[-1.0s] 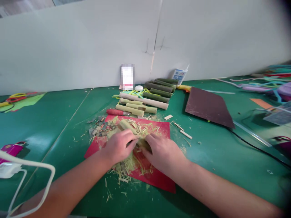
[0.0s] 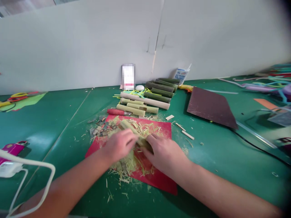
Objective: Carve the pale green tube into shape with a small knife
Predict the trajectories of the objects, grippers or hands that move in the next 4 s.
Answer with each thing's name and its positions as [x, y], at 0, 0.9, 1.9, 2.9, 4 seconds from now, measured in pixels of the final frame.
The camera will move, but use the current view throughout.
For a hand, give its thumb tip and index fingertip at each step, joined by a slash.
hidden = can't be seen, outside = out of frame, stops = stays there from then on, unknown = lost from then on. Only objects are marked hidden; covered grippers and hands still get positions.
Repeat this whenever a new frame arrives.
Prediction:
small dark piece of sandpaper: hidden [120, 130] [128, 137] [117, 121] [117, 124]
left hand: [134, 134]/[135, 135] [130, 130]/[129, 133] [132, 131]/[133, 134] [124, 120]/[124, 121] [124, 122]/[125, 122]

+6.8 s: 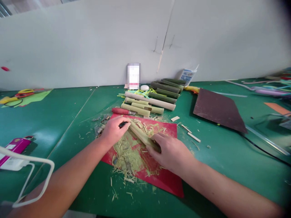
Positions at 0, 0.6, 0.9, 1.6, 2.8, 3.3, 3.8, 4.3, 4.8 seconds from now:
small dark piece of sandpaper: [123, 124] [123, 124] [122, 124] [121, 124] [133, 132] [130, 135] [134, 140] [126, 127] [125, 127]
left hand: [129, 124]/[131, 122] [130, 124]/[132, 122] [130, 125]/[132, 125] [129, 123]/[130, 124] [137, 132]/[142, 128] [136, 131]/[137, 133] [136, 131]/[138, 132] [134, 128]/[135, 129] [135, 128]/[136, 130]

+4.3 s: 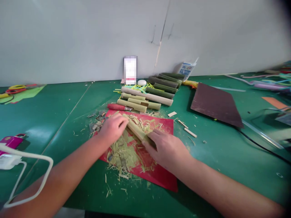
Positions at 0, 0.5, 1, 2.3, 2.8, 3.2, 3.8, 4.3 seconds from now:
small dark piece of sandpaper: [121, 124] [121, 124] [128, 138] [118, 123] [117, 124] [125, 134] [122, 129] [119, 125]
left hand: [130, 124]/[131, 126] [131, 125]/[132, 126] [133, 128]/[133, 131] [129, 125]/[128, 129] [128, 126]/[127, 128] [130, 128]/[130, 131] [133, 132]/[132, 135] [126, 123]/[127, 122]

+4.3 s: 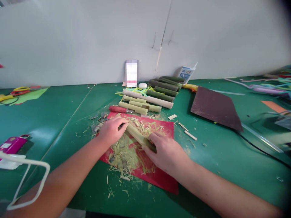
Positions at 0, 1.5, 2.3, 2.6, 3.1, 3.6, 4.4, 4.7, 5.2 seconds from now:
small dark piece of sandpaper: [121, 127] [139, 134] [143, 138] [144, 141] [144, 141] [136, 136] [123, 127] [124, 127] [119, 124]
left hand: [128, 125]/[129, 124] [137, 135]/[140, 132] [142, 140]/[141, 138] [143, 141]/[139, 138] [139, 141]/[141, 139] [141, 137]/[142, 136] [127, 128]/[131, 125] [129, 130]/[129, 125] [127, 124]/[127, 126]
right hand: [147, 145]/[152, 146] [150, 139]/[148, 137] [149, 144]/[143, 139] [146, 144]/[143, 143] [148, 144]/[146, 147] [147, 141]/[148, 140] [147, 147]/[151, 146] stops

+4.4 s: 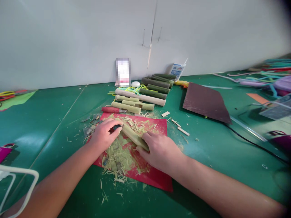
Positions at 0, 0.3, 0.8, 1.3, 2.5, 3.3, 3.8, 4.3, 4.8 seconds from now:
small dark piece of sandpaper: [116, 127] [117, 128] [111, 125] [116, 132] [119, 137] [117, 134] [111, 126] [110, 127] [112, 123]
left hand: [120, 128]/[123, 125] [122, 131]/[122, 125] [119, 124]/[119, 126] [123, 128]/[123, 130] [124, 130]/[124, 133] [123, 130]/[123, 133] [122, 128]/[120, 132] [114, 122]/[116, 122] [118, 120]/[120, 119]

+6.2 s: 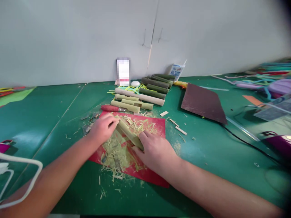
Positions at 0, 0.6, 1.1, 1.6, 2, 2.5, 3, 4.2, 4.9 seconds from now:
small dark piece of sandpaper: [111, 124] [120, 138] [118, 133] [119, 133] [111, 124] [115, 126] [120, 134] [110, 123] [111, 124]
left hand: [122, 128]/[123, 129] [122, 127]/[124, 129] [125, 130]/[128, 130] [124, 128]/[126, 127] [121, 126]/[121, 128] [121, 124]/[124, 122] [126, 129]/[128, 130] [120, 125]/[120, 128] [118, 122]/[119, 122]
right hand: [137, 147]/[141, 143] [138, 147]/[141, 144] [136, 144]/[142, 144] [138, 143]/[143, 143] [137, 144]/[140, 142] [138, 141]/[144, 138] [140, 145]/[143, 143] [138, 145]/[141, 142] [140, 143]/[144, 144]

